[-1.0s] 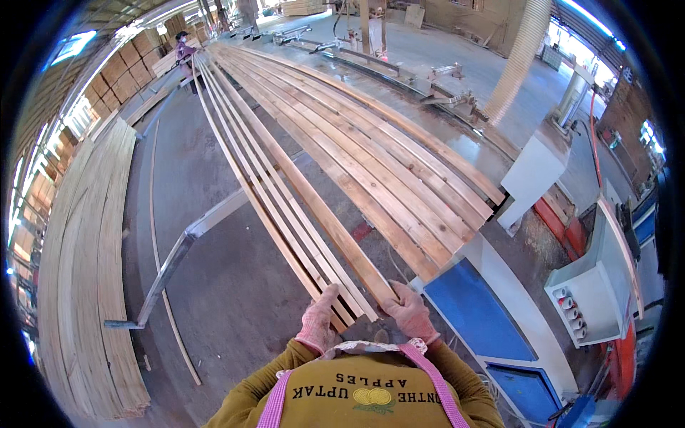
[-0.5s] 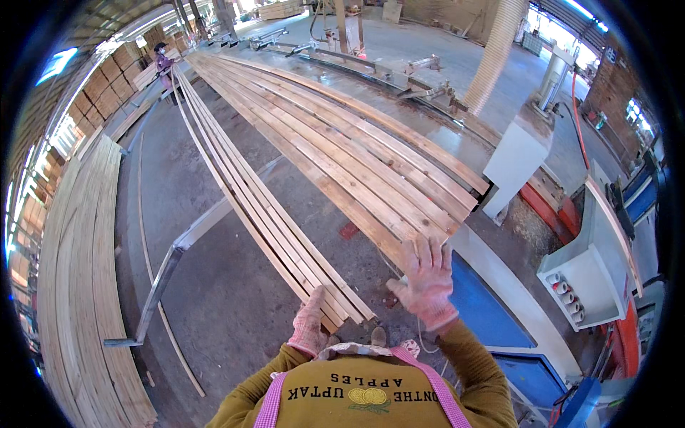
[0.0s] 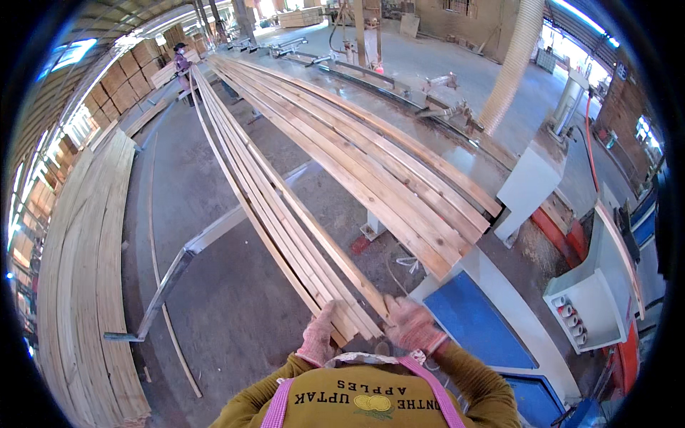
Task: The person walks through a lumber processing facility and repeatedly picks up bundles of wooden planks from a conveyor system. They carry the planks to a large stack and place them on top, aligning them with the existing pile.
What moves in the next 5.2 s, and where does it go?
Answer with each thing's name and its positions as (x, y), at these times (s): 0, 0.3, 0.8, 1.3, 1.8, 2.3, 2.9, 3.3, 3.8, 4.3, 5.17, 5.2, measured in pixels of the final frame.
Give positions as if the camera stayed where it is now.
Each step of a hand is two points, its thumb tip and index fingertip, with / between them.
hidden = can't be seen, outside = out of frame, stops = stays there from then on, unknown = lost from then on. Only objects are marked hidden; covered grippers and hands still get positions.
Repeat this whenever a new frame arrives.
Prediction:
bundle of long wooden planks: (272, 219) (267, 214) (270, 213) (273, 212) (273, 220) (279, 208) (279, 209) (280, 206) (268, 206) (231, 231) (211, 238) (208, 238)
long wooden plank: (338, 174) (338, 174) (321, 161) (286, 198) hidden hidden hidden hidden hidden hidden hidden hidden
long wooden plank: hidden hidden (338, 157) (338, 157) (314, 171) hidden hidden hidden hidden hidden hidden hidden
long wooden plank: hidden hidden hidden hidden (358, 159) (360, 154) (308, 203) hidden hidden hidden hidden hidden
long wooden plank: hidden hidden hidden hidden hidden (380, 149) (380, 149) (346, 129) (289, 188) hidden hidden hidden
left hand: (331, 305)/(337, 308) (333, 303)/(337, 307) (333, 304)/(337, 305) (329, 304)/(338, 305) (327, 305)/(334, 305) (324, 303)/(335, 304) (323, 302)/(335, 303) (330, 301)/(335, 304) (339, 319)/(309, 313) (276, 353)/(269, 344) (265, 363)/(261, 357) (261, 363)/(257, 357)
right hand: (387, 321)/(391, 303) (379, 325)/(375, 303) (431, 268)/(435, 247) (392, 308)/(388, 291) (404, 278)/(406, 264) (436, 235)/(440, 225) (373, 279)/(375, 266) (436, 208)/(437, 196) (372, 263)/(361, 257) (326, 298)/(317, 310) (316, 305)/(290, 314) (314, 306)/(288, 314)

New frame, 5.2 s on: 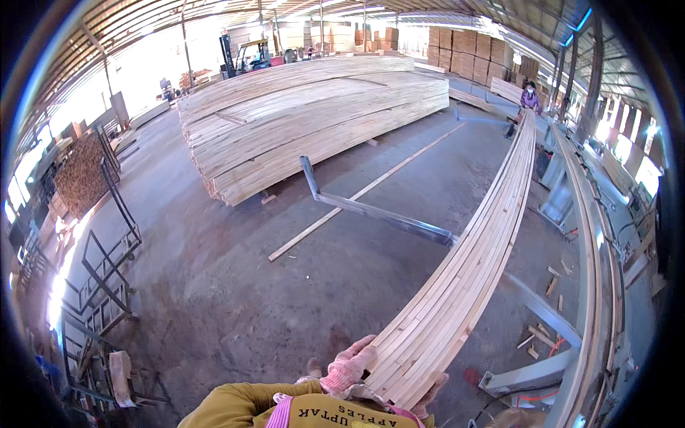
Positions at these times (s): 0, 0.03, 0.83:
bundle of long wooden planks: (478, 257) (477, 254) (333, 161)
left hand: (372, 347)/(372, 338) (371, 342)/(372, 334) (275, 209)/(280, 215)
right hand: (448, 379)/(424, 353) (446, 377)/(423, 351) (321, 214)/(316, 214)

